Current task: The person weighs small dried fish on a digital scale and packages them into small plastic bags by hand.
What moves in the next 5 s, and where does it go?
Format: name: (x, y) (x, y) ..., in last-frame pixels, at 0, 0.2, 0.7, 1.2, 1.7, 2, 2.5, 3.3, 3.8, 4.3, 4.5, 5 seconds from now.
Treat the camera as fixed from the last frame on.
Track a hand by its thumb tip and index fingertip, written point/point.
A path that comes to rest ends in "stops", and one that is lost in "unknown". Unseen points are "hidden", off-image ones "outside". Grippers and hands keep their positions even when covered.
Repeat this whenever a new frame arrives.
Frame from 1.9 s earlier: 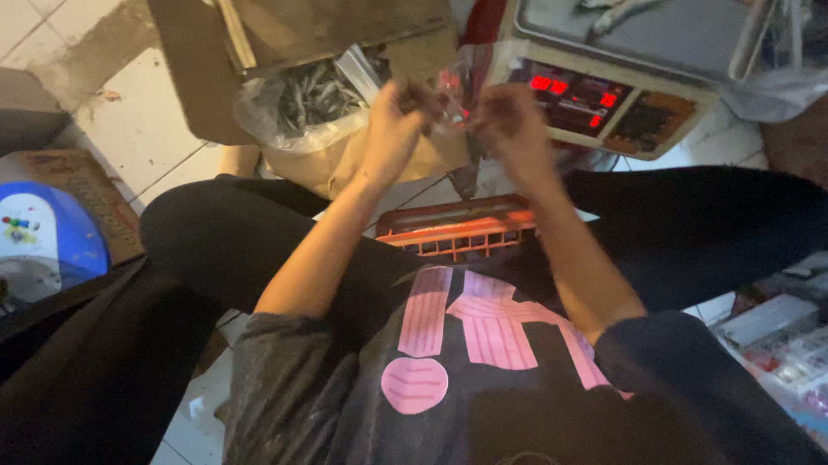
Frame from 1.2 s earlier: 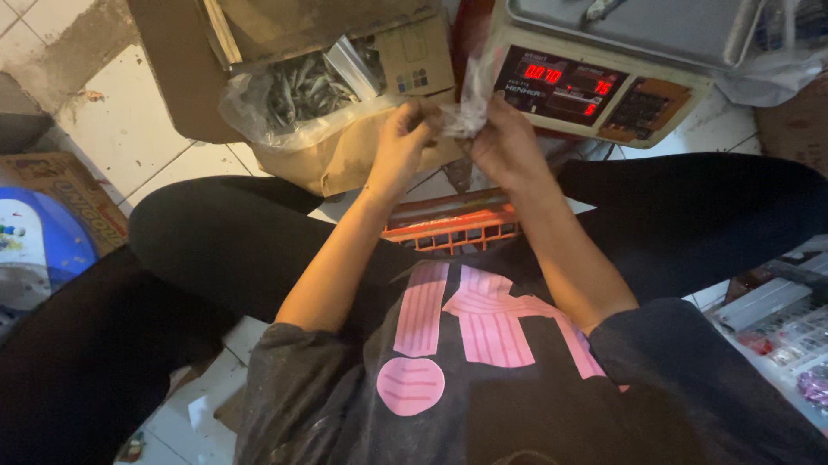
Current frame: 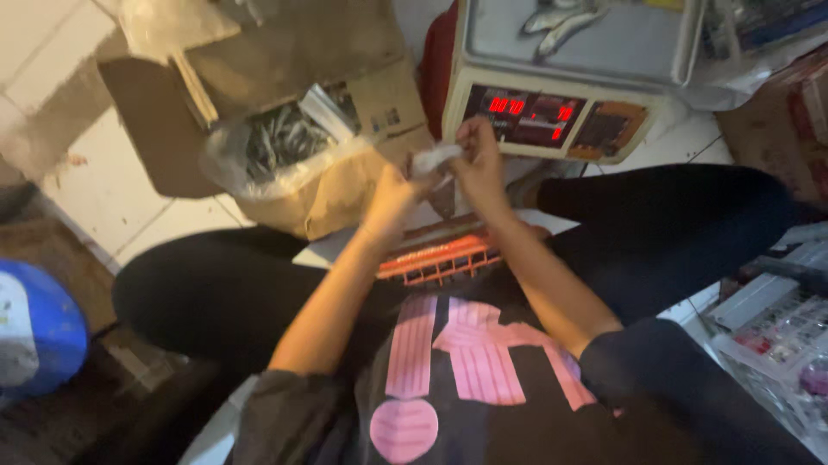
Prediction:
small clear plastic bag: (435, 160) (420, 151) (449, 160) (462, 150) (438, 157) (429, 148) (429, 150) (451, 160) (460, 158) (442, 163) (444, 159) (423, 142)
small dried fish: (547, 21) (547, 21) (547, 21) (547, 21) (547, 21) (547, 21) (547, 21) (459, 153) (456, 139) (429, 143) (426, 142) (402, 135)
left hand: (429, 169)/(430, 156) (412, 164)/(399, 141) (428, 158)/(450, 152) (445, 159)/(448, 149) (425, 152)/(437, 143) (411, 139)/(421, 137) (407, 142)/(418, 136) (438, 173)/(447, 141) (454, 175)/(455, 159) (434, 158)/(440, 149) (434, 157)/(439, 146) (424, 143)/(430, 123)
right hand: (450, 161)/(457, 135) (437, 183)/(430, 177) (471, 178)/(463, 166) (475, 173)/(463, 137) (479, 180)/(466, 152) (598, 46)/(595, 19) (611, 33)/(619, 27) (513, 151)/(526, 157) (509, 143)/(519, 150) (489, 149)/(493, 146) (485, 142)/(489, 139) (595, 47)/(590, 20)

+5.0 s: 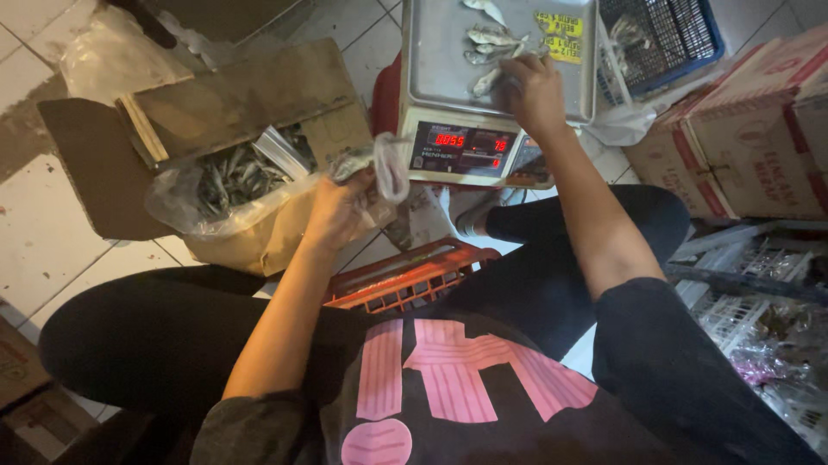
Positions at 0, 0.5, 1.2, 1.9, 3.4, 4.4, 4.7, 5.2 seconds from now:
small clear plastic bag: (373, 171) (375, 163) (384, 178) (398, 187) (384, 162) (378, 172) (375, 174) (365, 156)
small dried fish: (489, 80) (486, 83) (416, 162) (395, 184) hidden hidden hidden hidden
small dried fish: (492, 37) (492, 37) (492, 37) (492, 37) (436, 139) hidden hidden hidden
small dried fish: (486, 9) (486, 9) (486, 9) (486, 9) (486, 9) (486, 9) (486, 9) outside
left hand: (373, 171)/(377, 153) (367, 163)/(368, 148) (366, 170)/(370, 167) (381, 179)/(393, 173) (364, 158)/(374, 152) (371, 173)/(372, 157) (366, 170)/(366, 152) (351, 164)/(353, 149)
right hand: (511, 85)/(504, 62) (507, 94)/(506, 89) (446, 154)/(442, 147) (425, 168)/(425, 160) (462, 140)/(460, 131) (550, 96)/(563, 64) (576, 13)/outside (501, 5)/outside

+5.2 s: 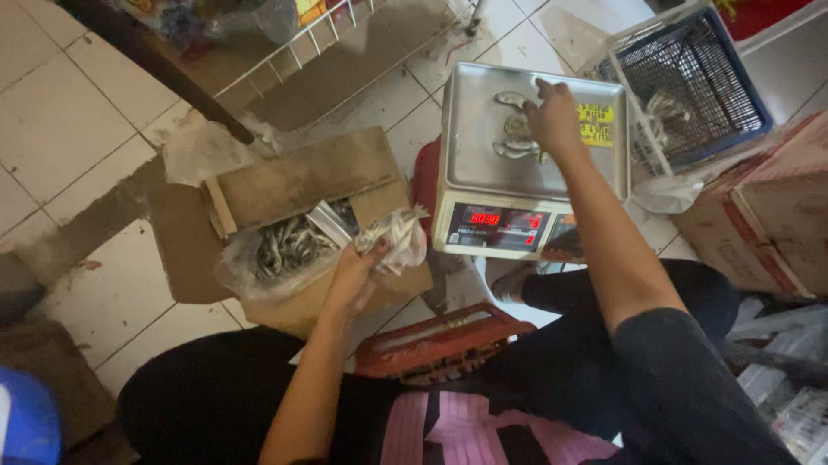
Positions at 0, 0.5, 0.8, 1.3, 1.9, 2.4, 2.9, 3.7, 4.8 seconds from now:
small clear plastic bag: (395, 239) (381, 229) (369, 228) (382, 229) (389, 233) (399, 240) (349, 207) (393, 241) (404, 247)
small dried fish: (512, 99) (492, 87) (414, 184) (382, 209) hidden hidden hidden hidden hidden
small dried fish: (521, 145) (521, 145) (521, 145) (521, 145) (521, 145) (521, 145) (532, 163) (437, 233) hidden
left hand: (382, 247)/(385, 232) (371, 234)/(370, 217) (348, 222)/(354, 215) (360, 228)/(370, 222) (394, 249)/(385, 234) (392, 245)/(390, 225) (331, 219)/(320, 204) (387, 256)/(380, 227) (402, 262)/(399, 232)
right hand: (522, 112)/(535, 83) (486, 94)/(491, 88) (440, 174)/(438, 173) (423, 228)/(416, 223) (419, 250)/(416, 243) (425, 248)/(425, 221) (548, 166)/(545, 153) (474, 225)/(471, 218) (435, 253)/(434, 242)

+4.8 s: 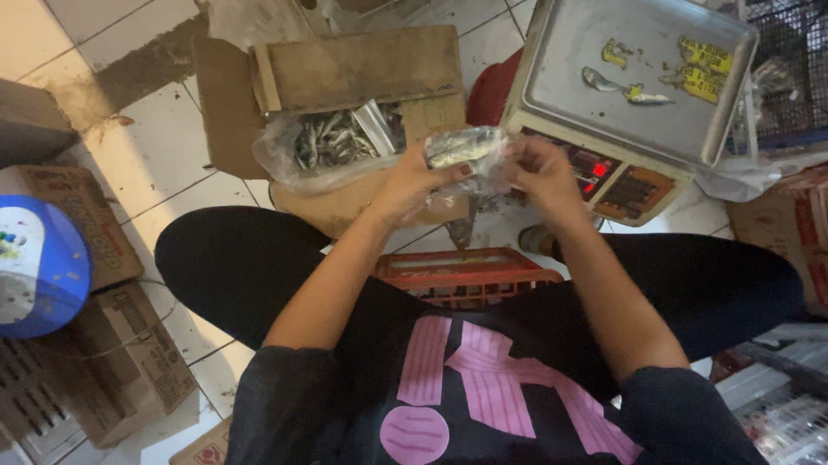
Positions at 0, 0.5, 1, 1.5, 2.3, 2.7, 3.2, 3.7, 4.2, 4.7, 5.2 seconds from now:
small clear plastic bag: (468, 158) (484, 155) (482, 144) (489, 147) (487, 158) (481, 160) (483, 155) (493, 159) (492, 166) (480, 178) (490, 174)
small dried fish: (649, 98) (649, 98) (684, 83) (569, 134) hidden hidden hidden hidden hidden hidden hidden
small dried fish: (600, 81) (600, 81) (600, 81) (600, 81) (600, 81) (600, 81) (607, 77) (535, 150) hidden hidden hidden
left hand: (466, 172)/(467, 139) (456, 169)/(457, 130) (427, 127)/(459, 128) (439, 128)/(464, 133) (447, 135)/(475, 146) (472, 166)/(467, 136) (452, 148)/(455, 132) (447, 143)/(458, 134) (460, 145)/(465, 138) (474, 171)/(480, 162) (459, 146)/(472, 140)
right hand: (500, 172)/(502, 159) (566, 154)/(564, 125) (679, 90)/(685, 84) (572, 132)/(568, 126) (525, 163)/(524, 159) (513, 172)/(515, 160) (618, 88)/(623, 79) (540, 157)/(540, 150) (523, 160)/(526, 148) (498, 164)/(506, 147) (517, 133)/(516, 125)

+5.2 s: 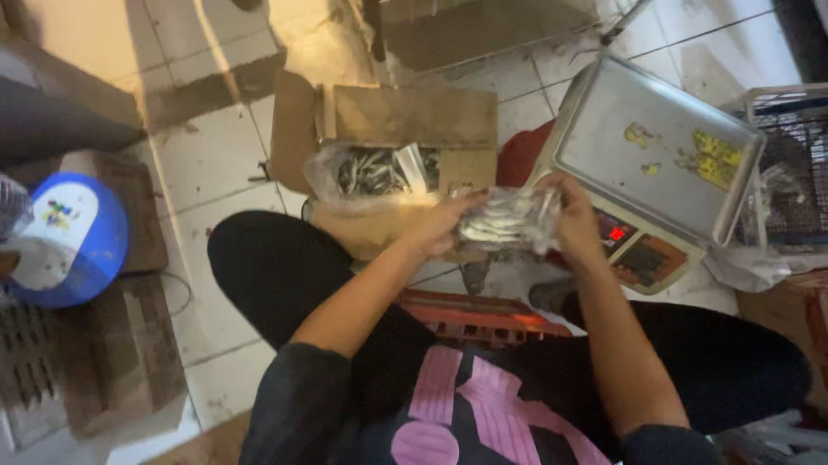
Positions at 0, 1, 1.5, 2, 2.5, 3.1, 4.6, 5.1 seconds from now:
small clear plastic bag: (510, 220) (499, 190) (507, 186) (574, 182) (521, 231) (519, 244) (538, 225) (510, 210)
left hand: (486, 190)/(497, 187) (464, 189)/(463, 175) (464, 174)/(468, 167) (522, 234)/(524, 137) (550, 224)/(535, 246) (528, 235)/(520, 263) (521, 215)/(522, 212) (512, 214)/(518, 193)
right hand: (539, 187)/(539, 180) (627, 123)/(623, 122) (661, 153)/(666, 154) (572, 180)/(556, 185) (552, 197)/(525, 177) (545, 186)/(535, 167) (562, 218)/(539, 221) (514, 233)/(509, 219)

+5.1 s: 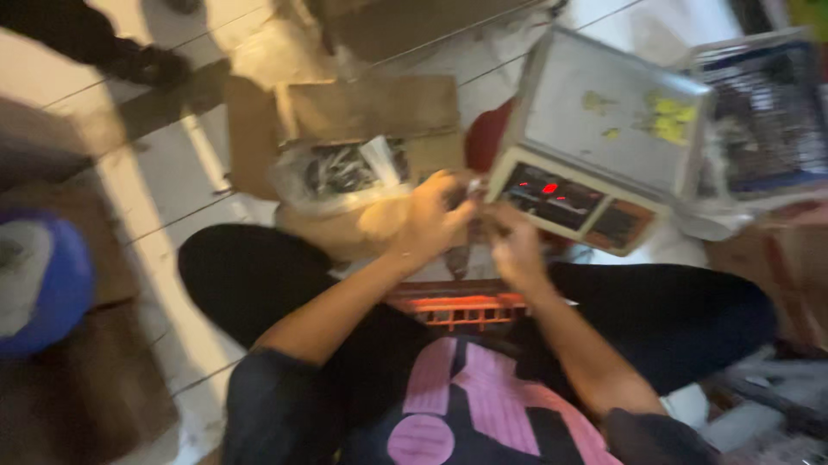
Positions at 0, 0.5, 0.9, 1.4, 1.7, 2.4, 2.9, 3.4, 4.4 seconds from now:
small clear plastic bag: (479, 200) (489, 217) (487, 208) (476, 199) (481, 197) (491, 209) (472, 232) (483, 232) (720, 202)
left hand: (480, 203)/(483, 182) (480, 214)/(486, 192) (484, 212)/(495, 184) (470, 198)/(473, 181) (472, 190)/(465, 173) (483, 187)/(483, 181) (499, 184)/(499, 190) (508, 192)/(506, 200) (556, 183)/(563, 175)
right hand: (486, 222)/(479, 209) (495, 205)/(499, 200) (500, 203)/(498, 190) (479, 201)/(493, 178) (493, 194)/(497, 179) (490, 189)/(496, 181) (523, 166)/(524, 166) (531, 177)/(539, 170) (668, 226)/(674, 215)

